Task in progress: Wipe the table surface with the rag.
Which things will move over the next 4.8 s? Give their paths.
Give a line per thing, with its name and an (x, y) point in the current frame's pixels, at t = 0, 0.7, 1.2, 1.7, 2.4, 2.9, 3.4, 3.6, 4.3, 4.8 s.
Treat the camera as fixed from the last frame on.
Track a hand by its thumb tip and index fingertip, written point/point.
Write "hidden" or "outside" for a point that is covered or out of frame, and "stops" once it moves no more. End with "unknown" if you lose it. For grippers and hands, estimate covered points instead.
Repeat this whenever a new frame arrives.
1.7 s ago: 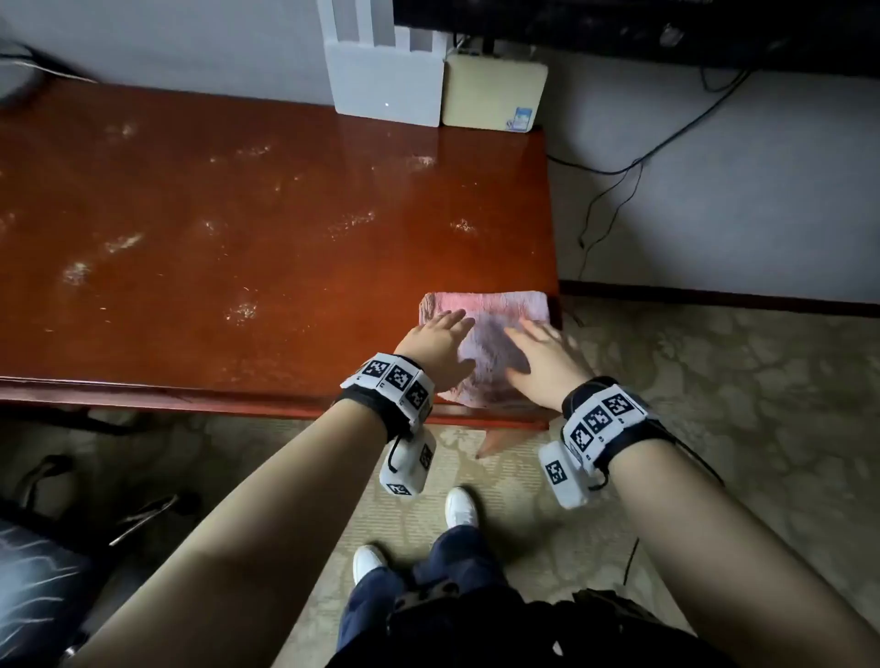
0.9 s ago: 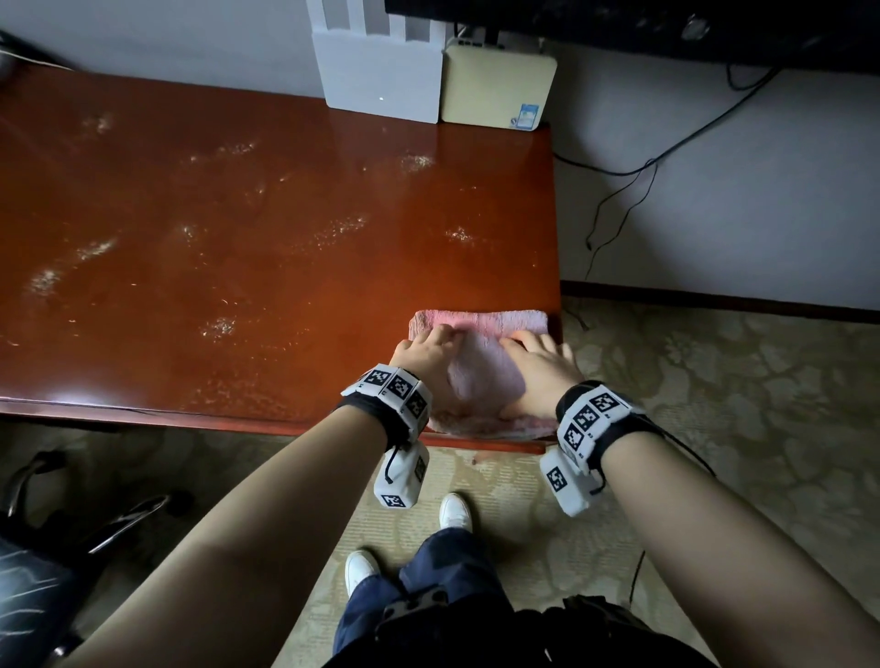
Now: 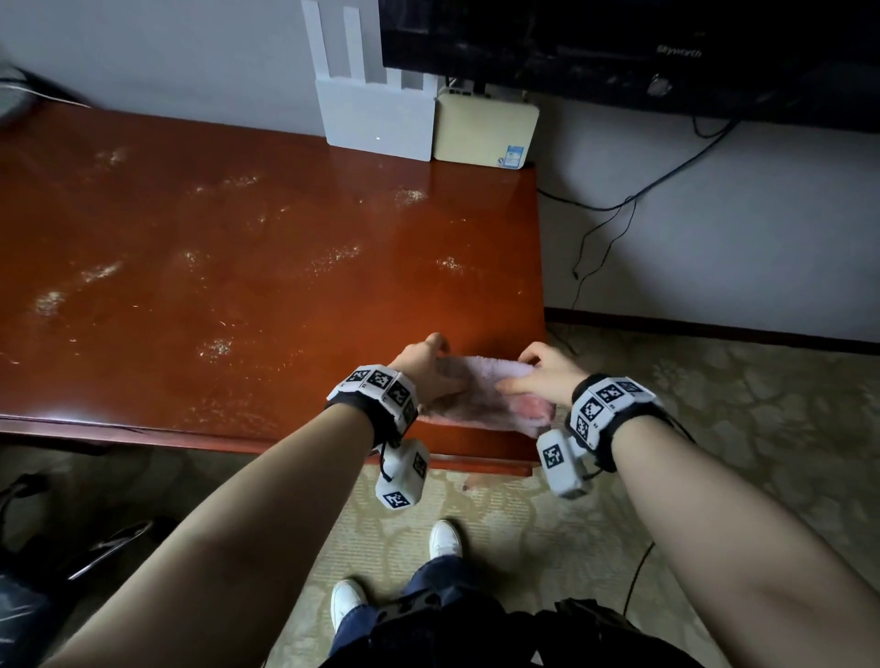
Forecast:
pink rag: (484, 393) (457, 382) (417, 414) (491, 429) (517, 358) (515, 327) (516, 265) (512, 262) (523, 391) (459, 309)
left hand: (464, 380)/(447, 350) (382, 410)/(371, 367) (373, 419)/(383, 386) (393, 416)/(388, 399) (440, 387)/(417, 361) unknown
right hand: (491, 383)/(514, 367) (448, 408)/(449, 369) (409, 441)/(403, 403) (491, 446)/(476, 414) (526, 374)/(503, 352) (523, 341)/(499, 319) (519, 274)/(497, 258) (517, 271)/(495, 253) (555, 423)/(514, 421) (466, 319)/(433, 307)

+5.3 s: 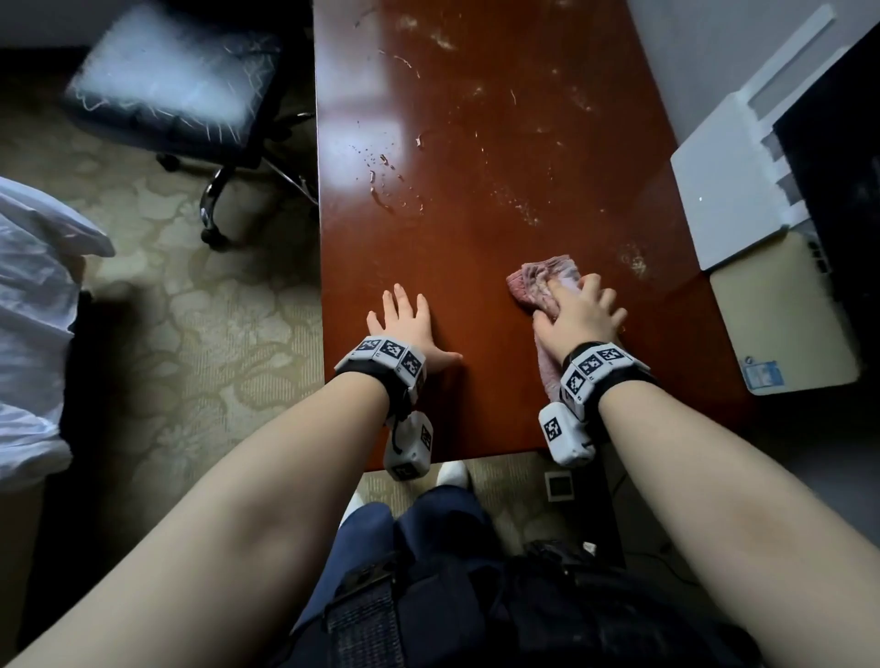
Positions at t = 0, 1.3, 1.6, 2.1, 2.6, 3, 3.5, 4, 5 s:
pink rag: (549, 300) (586, 387) (707, 386) (702, 346) (593, 350) (646, 301) (630, 342) (672, 288) (588, 281)
left hand: (460, 359)/(418, 294) (516, 379)/(489, 307) (542, 374)/(503, 290) (527, 365)/(483, 280) (530, 363)/(486, 276) (531, 363)/(488, 276) (503, 308)/(483, 289) (515, 307)/(470, 231) (517, 307)/(472, 237)
right hand: (539, 312)/(550, 285) (583, 429)/(580, 384) (696, 401)/(719, 378) (686, 363)/(707, 347) (594, 394)/(589, 354) (636, 318)/(647, 301) (624, 363)/(632, 339) (668, 295)/(683, 291) (589, 310)/(594, 287)

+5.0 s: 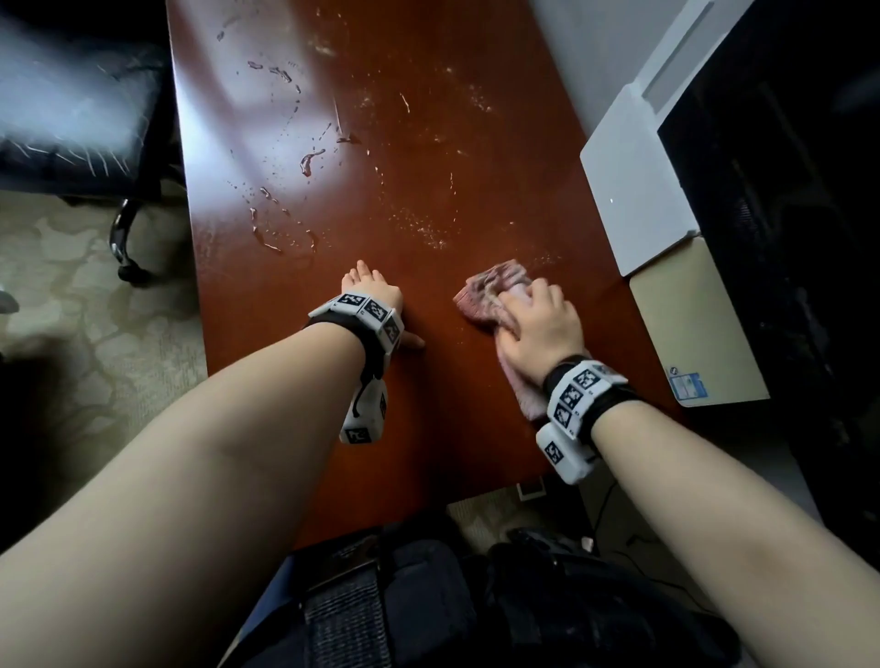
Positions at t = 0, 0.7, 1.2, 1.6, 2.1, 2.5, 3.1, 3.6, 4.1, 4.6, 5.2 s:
pink rag: (500, 306) (539, 261) (465, 355) (525, 278) (532, 230) (401, 255) (528, 207) (417, 232) (413, 254) (368, 254) (298, 266)
left hand: (426, 346)/(371, 271) (421, 344)/(374, 267) (390, 356)/(370, 273) (368, 340)/(325, 261) (361, 331)/(322, 250) (357, 332)/(322, 250) (345, 310)/(323, 252) (342, 309)/(325, 253) (272, 335)/(213, 263) (243, 363)/(191, 288) (229, 359)/(199, 290)
right hand: (504, 338)/(508, 311) (532, 283)/(544, 260) (480, 396)/(452, 356) (522, 303)/(526, 273) (527, 253)/(535, 222) (402, 283)/(393, 249) (527, 222)/(539, 204) (413, 248)/(420, 223) (414, 271)/(423, 241) (361, 266)/(376, 242) (293, 279)/(303, 250)

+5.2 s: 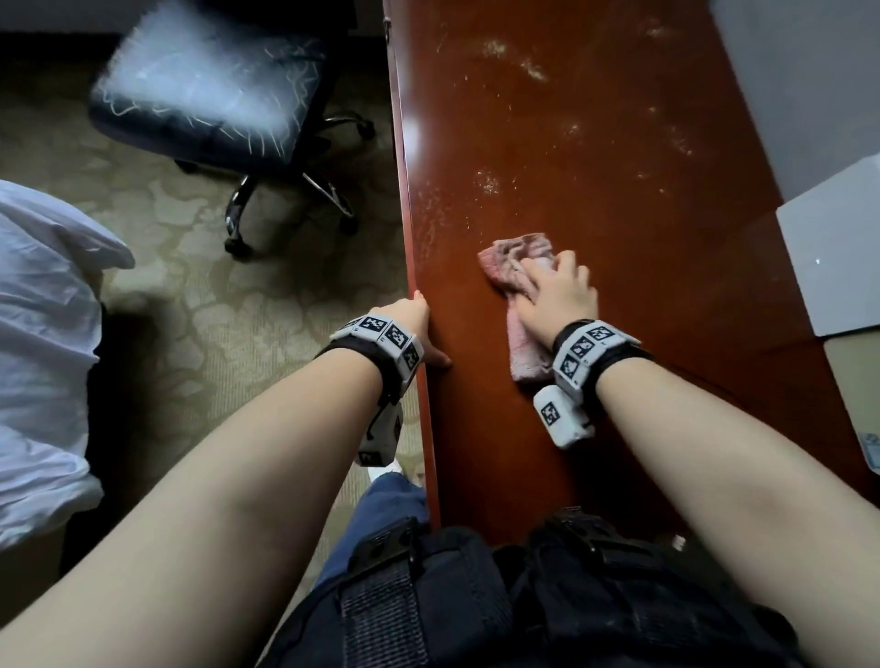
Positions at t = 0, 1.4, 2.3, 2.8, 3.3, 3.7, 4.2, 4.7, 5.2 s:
pink rag: (521, 282) (432, 245) (547, 204) (429, 209) (534, 230) (624, 313) (642, 281) (585, 236) (686, 267)
left hand: (454, 362)/(417, 289) (378, 221)/(424, 194) (409, 179)/(419, 165) (401, 170)/(422, 160) (406, 161)/(413, 166) (470, 197)/(496, 165) (502, 263)/(539, 206) (501, 262)/(537, 206) (535, 256)/(570, 197)
right hand: (519, 294)/(525, 267) (426, 268)/(431, 237) (542, 212)/(560, 191) (430, 231)/(422, 202) (531, 239)/(539, 218) (617, 311)/(641, 312) (633, 278)/(656, 278) (582, 243)/(593, 227) (679, 267)/(697, 266)

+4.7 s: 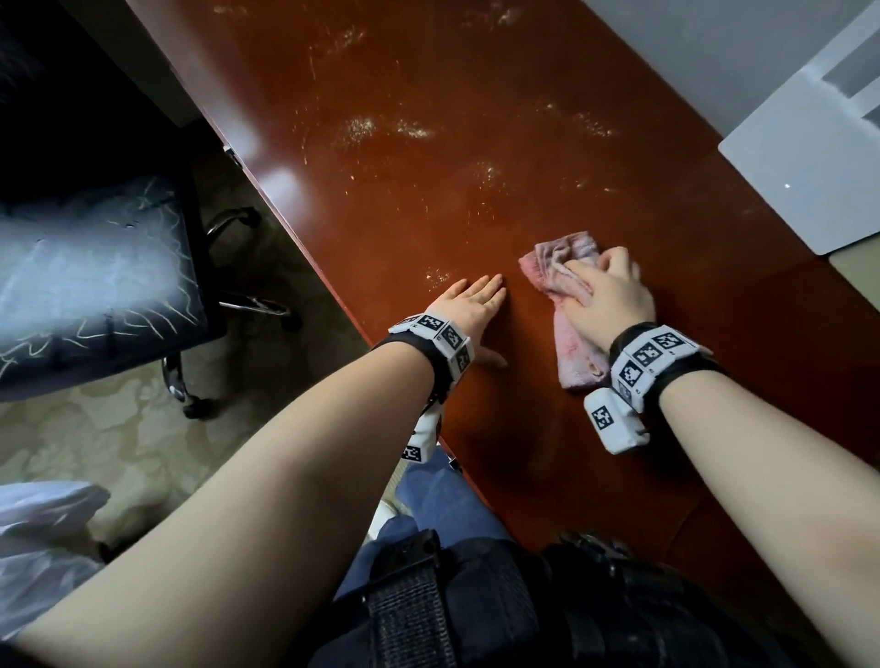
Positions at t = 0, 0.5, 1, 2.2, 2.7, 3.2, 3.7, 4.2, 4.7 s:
pink rag: (568, 287) (675, 260) (623, 262) (636, 195) (598, 235) (662, 129) (647, 150) (578, 235) (511, 325)
left hand: (506, 363)/(505, 281) (535, 338)/(532, 255) (558, 318)/(552, 234) (556, 316)/(552, 233) (553, 306)/(552, 235) (548, 294)/(552, 235) (548, 296)/(552, 238) (502, 339)/(513, 287) (384, 305)/(390, 263)
right hand: (572, 298)/(569, 271) (670, 267)/(684, 253) (625, 271)/(627, 245) (635, 201)/(642, 183) (607, 250)/(595, 218) (663, 139)/(686, 121) (644, 166)/(658, 136) (575, 263)/(577, 223) (512, 361)/(510, 322)

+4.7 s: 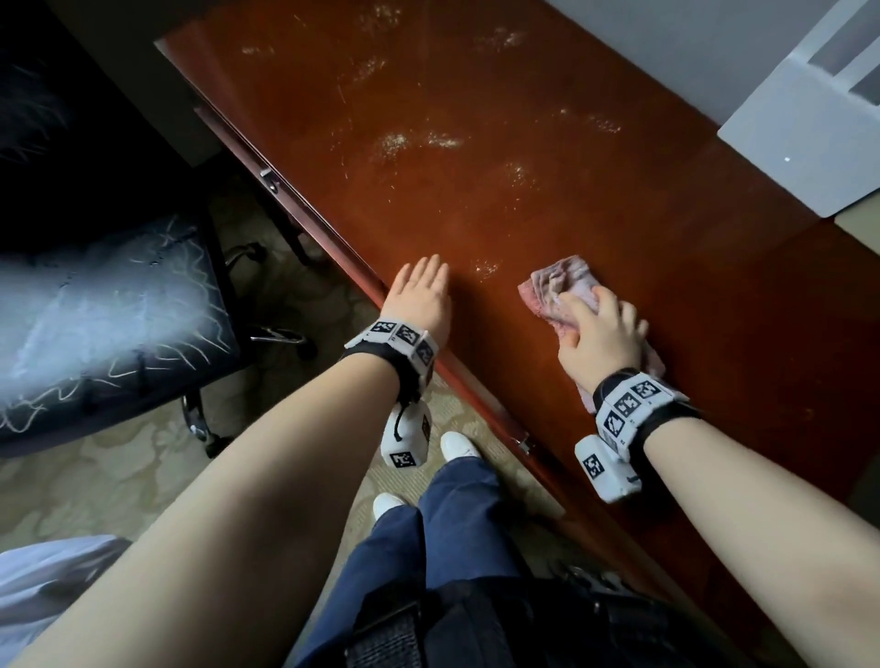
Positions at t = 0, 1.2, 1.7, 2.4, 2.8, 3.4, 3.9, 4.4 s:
pink rag: (567, 303) (444, 277) (491, 348) (493, 266) (553, 200) (482, 282) (554, 224) (613, 166)
left hand: (447, 295)/(446, 257) (372, 295)/(390, 253) (388, 304)/(389, 249) (416, 248)/(414, 251) (424, 252)/(419, 252) (416, 252)/(414, 253) (491, 238)/(418, 181) (498, 238)/(415, 183)
right hand: (573, 336)/(564, 301) (446, 298)/(420, 269) (503, 373)/(467, 344) (501, 285)/(482, 260) (556, 213)/(554, 190) (501, 312)/(478, 291) (563, 242)/(549, 217) (590, 175)/(614, 165)

